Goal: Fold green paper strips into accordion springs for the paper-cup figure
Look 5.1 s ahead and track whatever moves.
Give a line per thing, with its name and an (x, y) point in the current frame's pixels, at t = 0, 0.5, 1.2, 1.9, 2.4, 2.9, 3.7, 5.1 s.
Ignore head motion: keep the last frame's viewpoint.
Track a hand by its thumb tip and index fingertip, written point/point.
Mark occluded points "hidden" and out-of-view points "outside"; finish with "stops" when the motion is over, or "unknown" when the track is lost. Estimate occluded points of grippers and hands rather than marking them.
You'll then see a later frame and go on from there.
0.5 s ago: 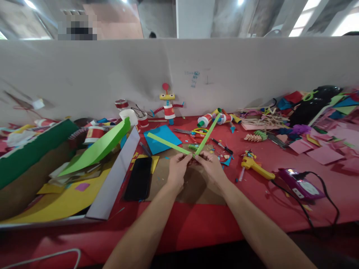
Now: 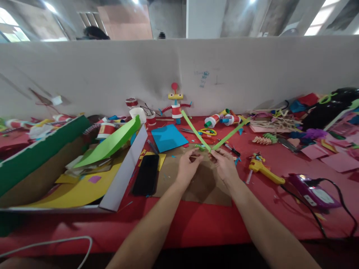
joined pair of green paper strips: (211, 150) (203, 155) stops
left hand: (204, 157)/(201, 149) (204, 156)/(203, 159) (202, 154)/(199, 158) (202, 154)/(200, 155) (198, 154)/(197, 154) (204, 155)/(203, 155) stops
right hand: (211, 151)/(213, 152) (202, 157)/(204, 156) (200, 157)/(201, 159) (204, 153)/(203, 154) (200, 157)/(198, 151) (204, 154)/(200, 154) (204, 155)/(202, 153) (204, 154)/(203, 159)

